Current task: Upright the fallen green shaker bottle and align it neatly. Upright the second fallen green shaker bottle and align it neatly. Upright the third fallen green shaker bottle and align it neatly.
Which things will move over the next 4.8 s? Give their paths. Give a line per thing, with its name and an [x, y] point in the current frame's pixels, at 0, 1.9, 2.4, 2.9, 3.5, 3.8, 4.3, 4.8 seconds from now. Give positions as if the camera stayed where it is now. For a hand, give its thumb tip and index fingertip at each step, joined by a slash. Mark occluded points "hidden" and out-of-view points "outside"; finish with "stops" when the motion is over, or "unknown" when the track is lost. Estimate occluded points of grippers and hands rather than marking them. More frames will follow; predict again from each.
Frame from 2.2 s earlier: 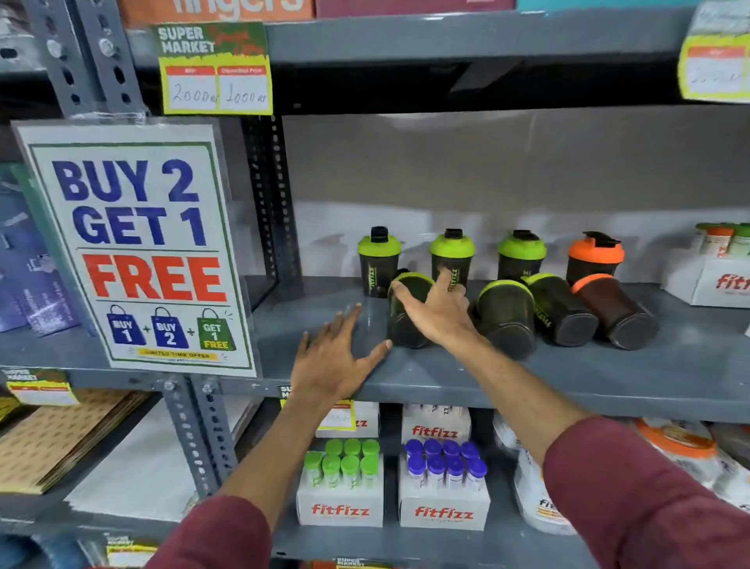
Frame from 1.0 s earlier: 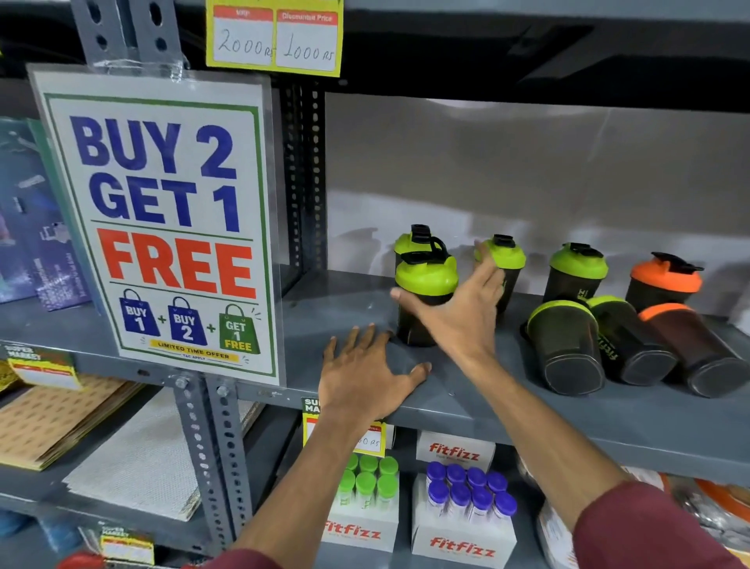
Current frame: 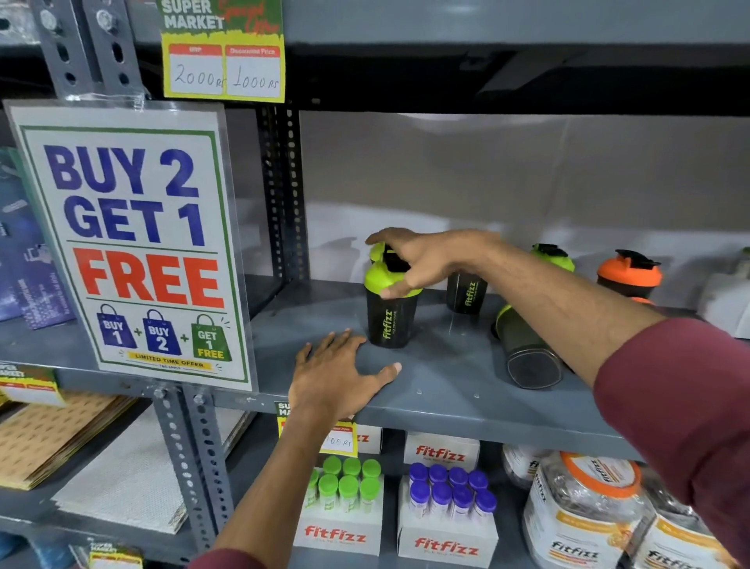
black shaker bottle with green lid: [529, 346] [505, 322] [494, 316] [486, 313] stops
black shaker bottle with green lid: [585, 338] [585, 338] [585, 338] [585, 338] [578, 334] [580, 310] [577, 317] [573, 320]
left hand: [396, 362]/[364, 335] [495, 379]/[462, 351] [495, 380]/[462, 352] [495, 377]/[463, 353] [582, 407]/[550, 376] [582, 403]/[548, 372] [581, 404]/[547, 369] [584, 403]/[551, 376]
right hand: [388, 289]/[373, 241] [470, 307]/[500, 274] [494, 296]/[460, 283] [541, 315]/[472, 266] [553, 332]/[588, 293] [565, 324]/[610, 296] [550, 349]/[607, 303] [557, 301]/[562, 271]

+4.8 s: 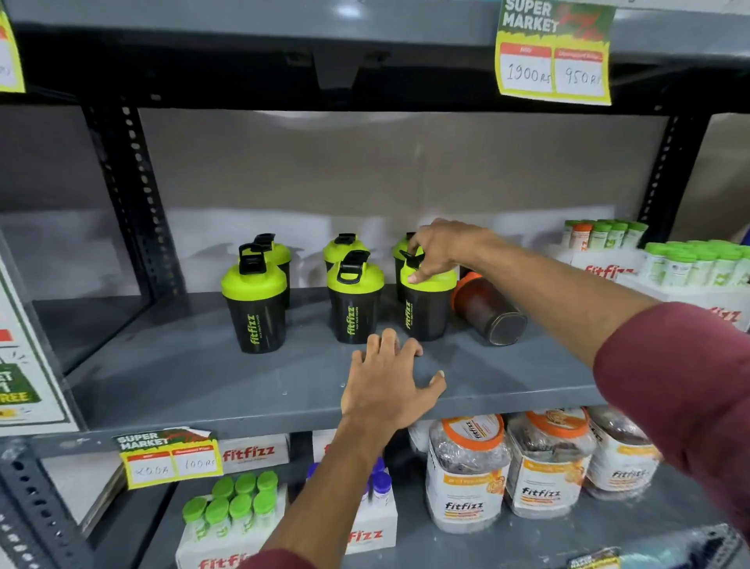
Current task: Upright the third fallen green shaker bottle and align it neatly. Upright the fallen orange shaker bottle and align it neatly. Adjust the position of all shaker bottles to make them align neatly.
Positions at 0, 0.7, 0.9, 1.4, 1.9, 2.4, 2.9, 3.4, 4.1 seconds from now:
black shaker bottle with orange lid: [487, 309] [487, 309] [500, 312] [514, 283] [514, 291] [515, 292] [510, 293] [506, 288] [502, 287]
left hand: [438, 373]/[416, 353] [439, 373]/[416, 353] [456, 369]/[429, 347] [501, 366]/[471, 344] [500, 365]/[470, 340] [501, 366]/[473, 345] [504, 365]/[474, 344] [471, 319]/[403, 319] [456, 309]/[401, 310]
right hand: [410, 283]/[417, 255] [442, 295]/[429, 235] [460, 303]/[492, 266] [491, 302]/[516, 280] [493, 301]/[539, 267] [477, 271]/[502, 240] [523, 271]/[480, 260] [473, 316]/[535, 285] [472, 319]/[527, 297]

